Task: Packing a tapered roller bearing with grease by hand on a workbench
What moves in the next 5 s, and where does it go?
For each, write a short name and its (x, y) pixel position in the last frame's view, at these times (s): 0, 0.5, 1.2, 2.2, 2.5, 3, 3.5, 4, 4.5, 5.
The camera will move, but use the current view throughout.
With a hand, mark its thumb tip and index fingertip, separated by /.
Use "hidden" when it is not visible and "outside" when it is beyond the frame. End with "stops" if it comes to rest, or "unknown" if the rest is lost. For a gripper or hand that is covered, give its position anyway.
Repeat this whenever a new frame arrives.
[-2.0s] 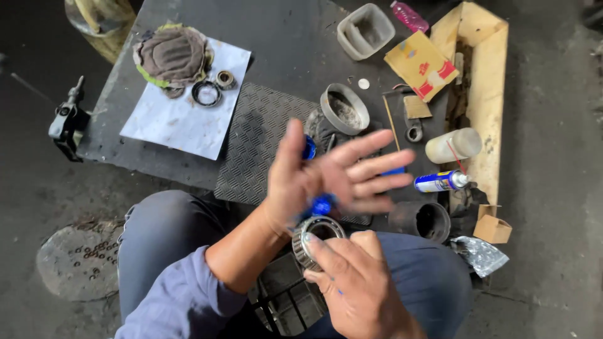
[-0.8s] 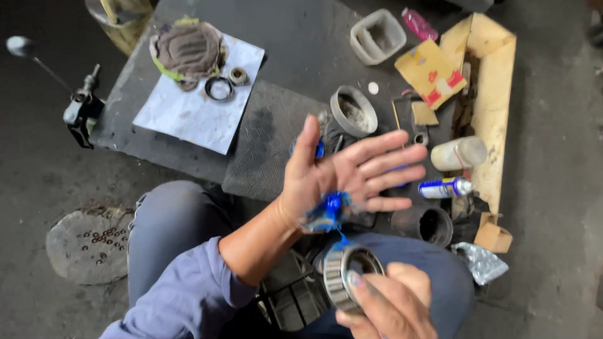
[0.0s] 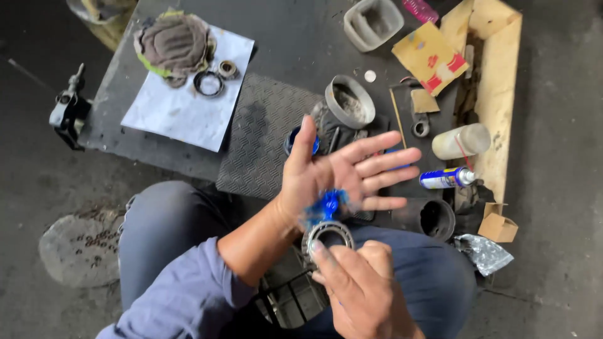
steel tapered roller bearing: (327, 245) (325, 249) (362, 216) (335, 207) (333, 196) (339, 210) (314, 240) (317, 261) (333, 261) (320, 249)
left hand: (309, 118)/(399, 137) (305, 118)/(405, 144) (278, 108)/(361, 107) (302, 134)/(329, 88) (271, 127)/(305, 97) (233, 98)/(323, 73) (264, 100)/(366, 88) (273, 104)/(386, 102) (272, 108)/(384, 106) (280, 116)/(395, 126)
right hand: (315, 269)/(318, 249) (322, 281)/(327, 251) (383, 233)/(372, 216) (349, 206)/(371, 165) (333, 214)/(351, 187) (332, 222)/(345, 196) (298, 259)/(310, 237) (298, 286)/(310, 261) (312, 274)/(323, 265) (311, 267)/(313, 256)

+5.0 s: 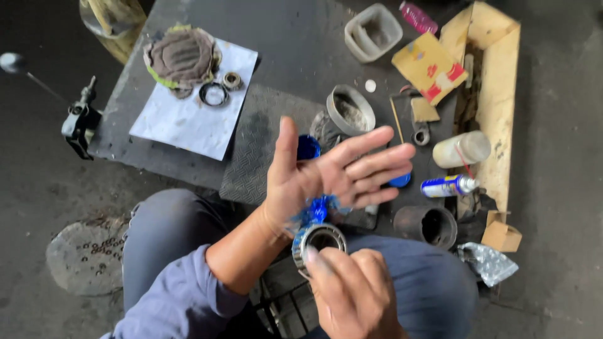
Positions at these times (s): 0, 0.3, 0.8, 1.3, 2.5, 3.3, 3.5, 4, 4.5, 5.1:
steel tapered roller bearing: (318, 249) (314, 246) (322, 246) (318, 245) (324, 250) (334, 275) (322, 250) (321, 243) (326, 252) (330, 260)
left hand: (282, 123)/(391, 133) (281, 118)/(390, 129) (284, 122)/(404, 140) (282, 119)/(386, 128) (284, 119)/(389, 132) (289, 121)/(392, 138) (290, 126)/(399, 145) (296, 127)/(395, 144) (297, 124)/(399, 145) (294, 122)/(389, 139)
right hand: (310, 266)/(312, 255) (310, 268)/(298, 262) (305, 263)/(316, 250) (309, 264)/(310, 253) (307, 266)/(316, 256) (311, 289)/(329, 283) (307, 269)/(316, 252) (306, 264)/(312, 242) (307, 267)/(315, 257) (311, 271)/(321, 269)

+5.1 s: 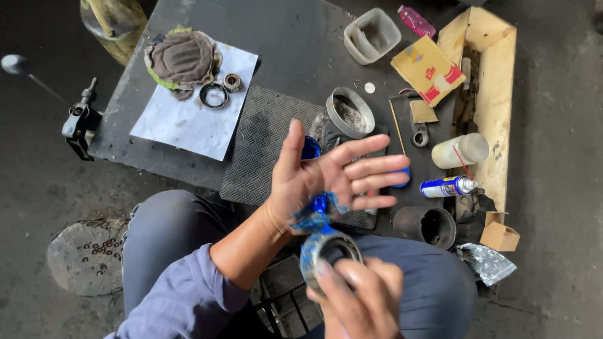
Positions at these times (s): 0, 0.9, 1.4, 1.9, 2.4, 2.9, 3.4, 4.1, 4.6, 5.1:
steel tapered roller bearing: (331, 260) (335, 246) (332, 209) (328, 201) (365, 243) (337, 248) (336, 248) (352, 205) (348, 236) (333, 257)
left hand: (295, 124)/(388, 141) (276, 117)/(374, 120) (305, 145)/(326, 93) (255, 132)/(290, 104) (251, 106)/(339, 88) (272, 105)/(364, 96) (276, 115)/(364, 110) (284, 124)/(298, 94) (253, 106)/(337, 86) (276, 110)/(369, 107)
right hand: (312, 271)/(322, 268) (336, 267)/(348, 239) (350, 208)/(358, 177) (327, 218)/(343, 195) (357, 276)/(377, 243) (320, 270)/(333, 254) (314, 269)/(329, 258) (371, 215)/(371, 187) (336, 258)/(352, 236) (306, 276)/(326, 270)

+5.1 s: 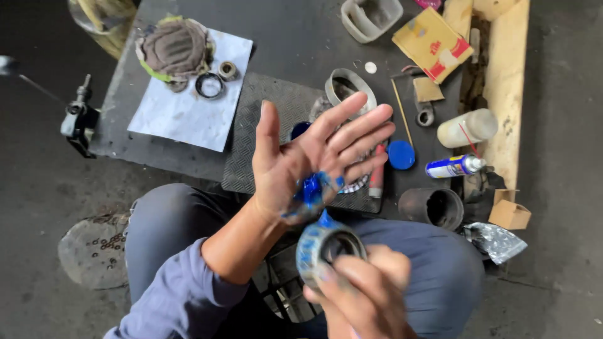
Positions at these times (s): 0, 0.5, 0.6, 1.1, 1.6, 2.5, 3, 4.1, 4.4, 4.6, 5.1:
steel tapered roller bearing: (331, 256) (318, 249) (314, 245) (350, 250) (351, 217) (334, 251) (317, 247) (333, 214) (332, 216) (364, 244) (333, 263)
left hand: (267, 107)/(365, 99) (273, 117)/(387, 119) (280, 119)/(388, 124) (267, 113)/(374, 107) (287, 139)/(328, 99) (284, 120)/(383, 117) (288, 129)/(406, 145) (276, 140)/(311, 112) (255, 122)/(317, 101) (254, 108)/(348, 90) (277, 117)/(384, 117)
right hand: (304, 276)/(322, 271) (301, 268)/(308, 255) (299, 263)/(302, 248) (344, 275)/(365, 246) (373, 230)/(367, 199) (314, 271)/(326, 261) (299, 265)/(307, 247) (324, 234)/(346, 207) (323, 237)/(339, 207) (352, 272)/(369, 242) (311, 289)/(327, 274)

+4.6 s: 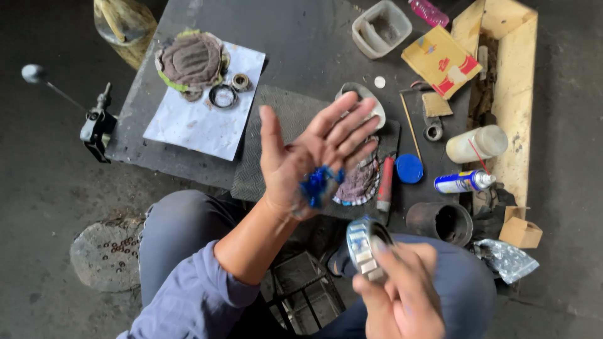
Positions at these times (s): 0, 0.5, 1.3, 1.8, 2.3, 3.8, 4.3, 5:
steel tapered roller bearing: (369, 249) (338, 267) (324, 244) (325, 253) (336, 257) (352, 218) (371, 225) (357, 226)
left hand: (264, 113)/(356, 96) (286, 122)/(391, 123) (293, 125)/(392, 132) (288, 125)/(395, 130) (295, 126)/(399, 130) (294, 127)/(352, 125) (289, 122)/(353, 116) (305, 127)/(382, 120)
right hand: (358, 276)/(375, 246) (317, 292)/(333, 277) (314, 269)/(305, 250) (299, 279)/(317, 249) (320, 290)/(333, 253) (381, 226)/(372, 234) (394, 252)/(383, 206) (359, 253)/(371, 215)

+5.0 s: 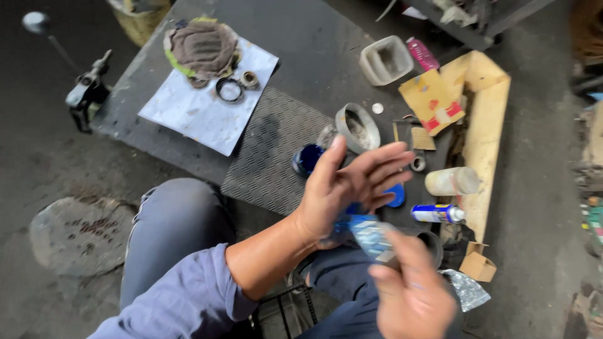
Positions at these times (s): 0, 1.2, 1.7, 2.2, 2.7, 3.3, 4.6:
steel tapered roller bearing: (373, 239) (358, 231) (393, 221) (380, 208) (360, 219) (355, 220) (352, 268)
left hand: (342, 139)/(407, 145) (346, 143)/(397, 157) (340, 138)/(396, 147) (338, 138)/(394, 148) (348, 141)/(385, 148) (318, 154)/(351, 139) (344, 142)/(434, 172)
right hand: (376, 265)/(385, 230) (363, 253)/(368, 222) (417, 239)/(406, 204) (398, 218)/(389, 188) (377, 223)/(364, 199) (355, 235)/(362, 211) (334, 288)/(347, 265)

